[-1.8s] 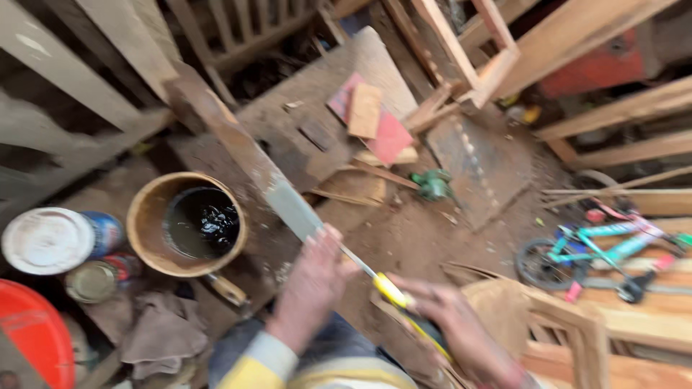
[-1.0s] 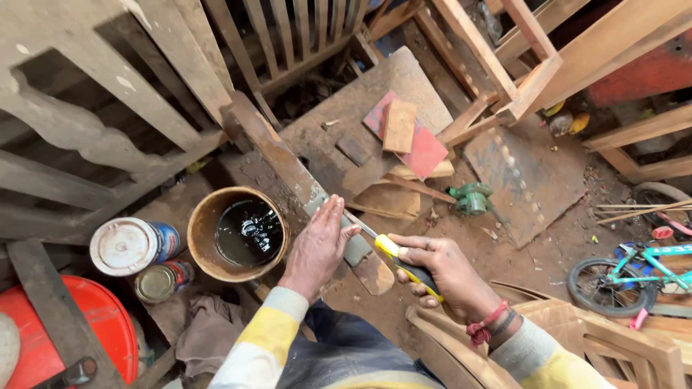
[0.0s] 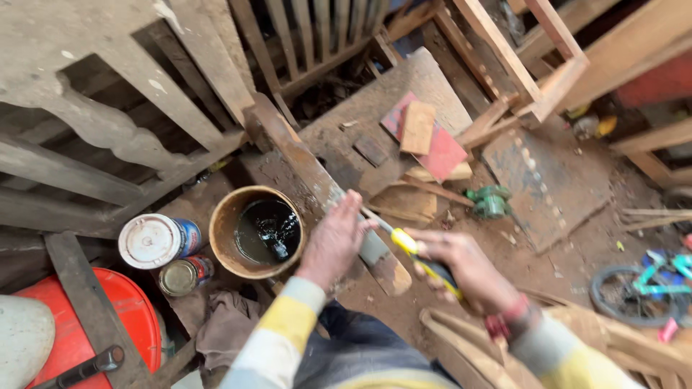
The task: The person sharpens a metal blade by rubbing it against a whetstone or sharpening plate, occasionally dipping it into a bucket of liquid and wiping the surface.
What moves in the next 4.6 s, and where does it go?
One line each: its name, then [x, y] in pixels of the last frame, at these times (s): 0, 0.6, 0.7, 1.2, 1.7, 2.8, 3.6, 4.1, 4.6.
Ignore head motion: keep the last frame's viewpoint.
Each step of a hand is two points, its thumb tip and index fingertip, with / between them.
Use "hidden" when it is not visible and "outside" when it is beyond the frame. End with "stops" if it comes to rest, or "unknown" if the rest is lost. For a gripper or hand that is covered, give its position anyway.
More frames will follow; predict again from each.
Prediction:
chisel with yellow and black handle: [398, 237] [409, 245] [426, 277] [416, 272] [409, 258] [423, 279] [410, 251] [407, 253] [404, 258]
left hand: [374, 226]/[359, 199] [375, 234]/[378, 216] [390, 268]/[393, 259] [391, 262]/[377, 240] [379, 255]/[381, 241] [396, 269]/[384, 248] [371, 244]/[379, 228] [381, 248]/[373, 223] [369, 257]/[376, 241]
right hand: [429, 256]/[410, 240] [437, 263]/[414, 247] [454, 295]/[434, 278] [446, 290]/[427, 275] [435, 275]/[419, 259] [455, 300]/[437, 283] [440, 268]/[421, 252] [440, 269]/[423, 258] [435, 277]/[416, 264]

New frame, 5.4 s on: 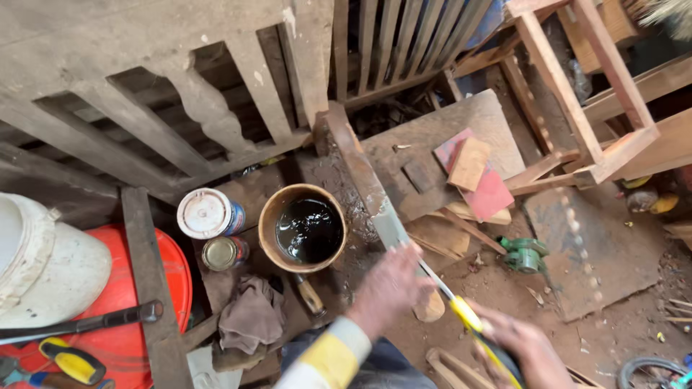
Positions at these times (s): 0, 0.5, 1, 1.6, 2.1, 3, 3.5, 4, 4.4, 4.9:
chisel with yellow and black handle: [457, 305] [457, 299] [459, 297] [471, 334] [468, 321] [452, 271] [435, 241] [483, 300] [491, 311] [486, 306]
left hand: [430, 289]/[423, 276] [428, 279]/[428, 258] [433, 282]/[420, 255] [438, 320]/[431, 305] [428, 299]/[443, 296] [427, 247]/[412, 219] [411, 221]/[399, 206] [423, 204]/[427, 199] [438, 207]/[442, 208] [428, 193]/[435, 205]
right hand: [483, 321]/[466, 302] [485, 317]/[465, 300] [488, 321]/[468, 301] [493, 349]/[476, 320] [494, 335]/[482, 320] [480, 289]/[459, 271] [456, 253]/[432, 238] [512, 330]/[489, 294] [511, 343]/[490, 301] [512, 335]/[488, 295]

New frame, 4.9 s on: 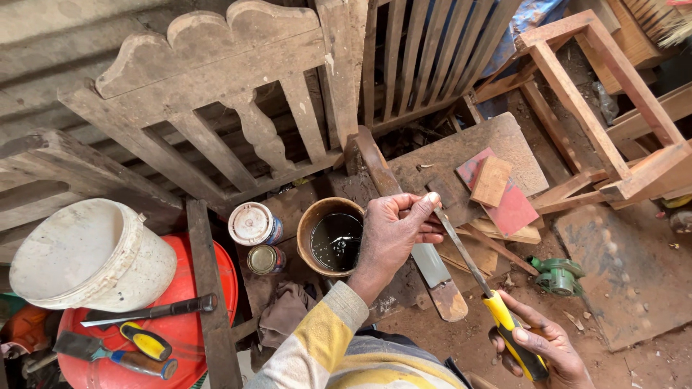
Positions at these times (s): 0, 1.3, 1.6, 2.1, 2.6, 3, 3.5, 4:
chisel with yellow and black handle: [492, 298] [491, 282] [494, 284] [486, 292] [432, 301] [412, 281] [497, 312] [531, 335]
left hand: [432, 197]/[440, 208] [455, 216]/[466, 198] [453, 217]/[461, 198] [443, 216]/[447, 209] [338, 235]/[333, 238] [339, 234]/[346, 237] [408, 288]/[424, 255] [446, 266]/[453, 262]
right hand: [521, 331]/[500, 297] [481, 306]/[500, 289] [483, 303]/[504, 291] [482, 313]/[502, 303] [441, 322]/[453, 308] [424, 302]/[431, 287] [519, 343]/[528, 319] [547, 367]/[552, 350]

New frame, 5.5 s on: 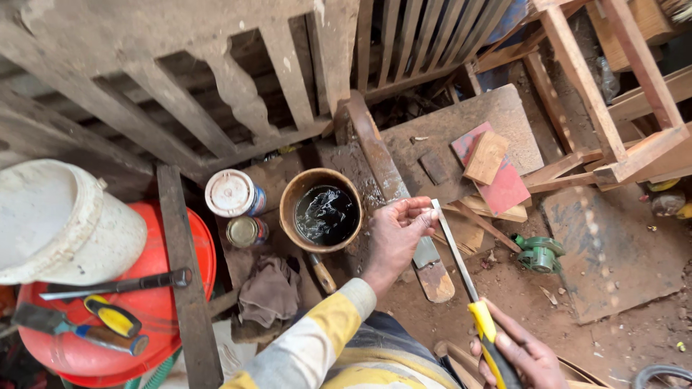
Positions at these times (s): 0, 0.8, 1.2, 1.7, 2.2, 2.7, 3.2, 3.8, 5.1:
chisel with yellow and black handle: [478, 307] [471, 288] [474, 274] [463, 259] [458, 251] [462, 259] [460, 249] [461, 262] [464, 261]
left hand: [434, 214]/[427, 199] [450, 273]/[435, 235] [455, 269]/[440, 234] [432, 251]/[438, 233] [438, 245]/[433, 222] [437, 252]/[433, 226] [442, 235]/[433, 206] [443, 245]/[432, 215] [441, 251]/[438, 231]
right hand: [501, 343]/[484, 310] [503, 308]/[482, 288] [502, 303]/[484, 284] [488, 283]/[470, 268] [485, 269]/[465, 253] [490, 279]/[470, 264] [485, 270]/[466, 254] [485, 285]/[467, 267] [486, 290]/[467, 269]

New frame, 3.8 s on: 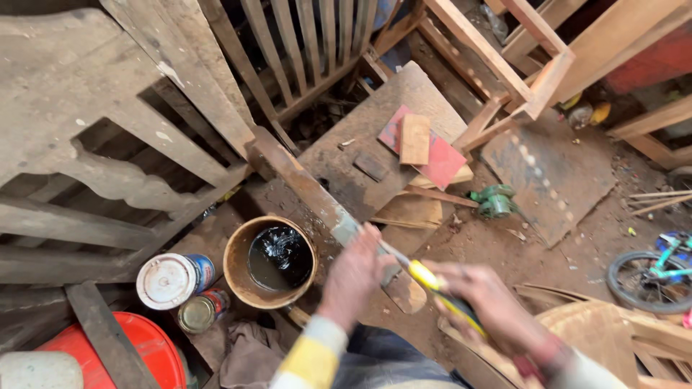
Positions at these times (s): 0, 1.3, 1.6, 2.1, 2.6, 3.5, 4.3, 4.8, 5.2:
chisel with yellow and black handle: [415, 269] [417, 268] [444, 311] [447, 317] [449, 319] [440, 304] [410, 258] [391, 251] [433, 282]
left hand: [393, 258]/[373, 230] [393, 265]/[383, 244] [420, 299]/[402, 272] [420, 294]/[395, 266] [421, 303]/[396, 269] [403, 298]/[405, 293] [381, 249]/[364, 228] [369, 245]/[361, 232] [335, 218]/[338, 204]
right hand: [444, 287]/[422, 271] [446, 292]/[423, 275] [464, 316]/[449, 293] [463, 317]/[444, 291] [462, 315]/[440, 293] [451, 302]/[432, 283] [448, 279]/[428, 266] [420, 260]/[401, 250] [470, 295]/[444, 267]

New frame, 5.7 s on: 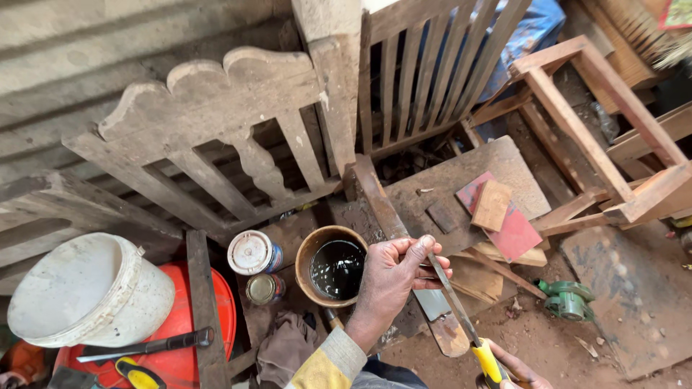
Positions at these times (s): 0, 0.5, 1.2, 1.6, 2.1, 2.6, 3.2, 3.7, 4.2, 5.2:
chisel with yellow and black handle: [479, 346] [492, 355] [404, 327] [417, 330] [517, 360] [507, 359] [566, 379] [571, 346] [524, 338] [470, 341]
left hand: [427, 236]/[440, 251] [342, 232]/[338, 238] [341, 287]/[355, 262] [345, 267]/[355, 267] [427, 282]/[430, 281] [360, 255]/[364, 256] [375, 242]/[386, 251] [448, 279]/[449, 294] [462, 265]/[463, 257] [424, 237]/[446, 250]
right hand: [503, 378]/[489, 347] [484, 364]/[469, 334] [430, 347]/[419, 335] [435, 368]/[434, 332] outside/[551, 377] outside/[534, 369] outside outside/[601, 374] [560, 387]/[537, 362] [480, 374]/[476, 348]

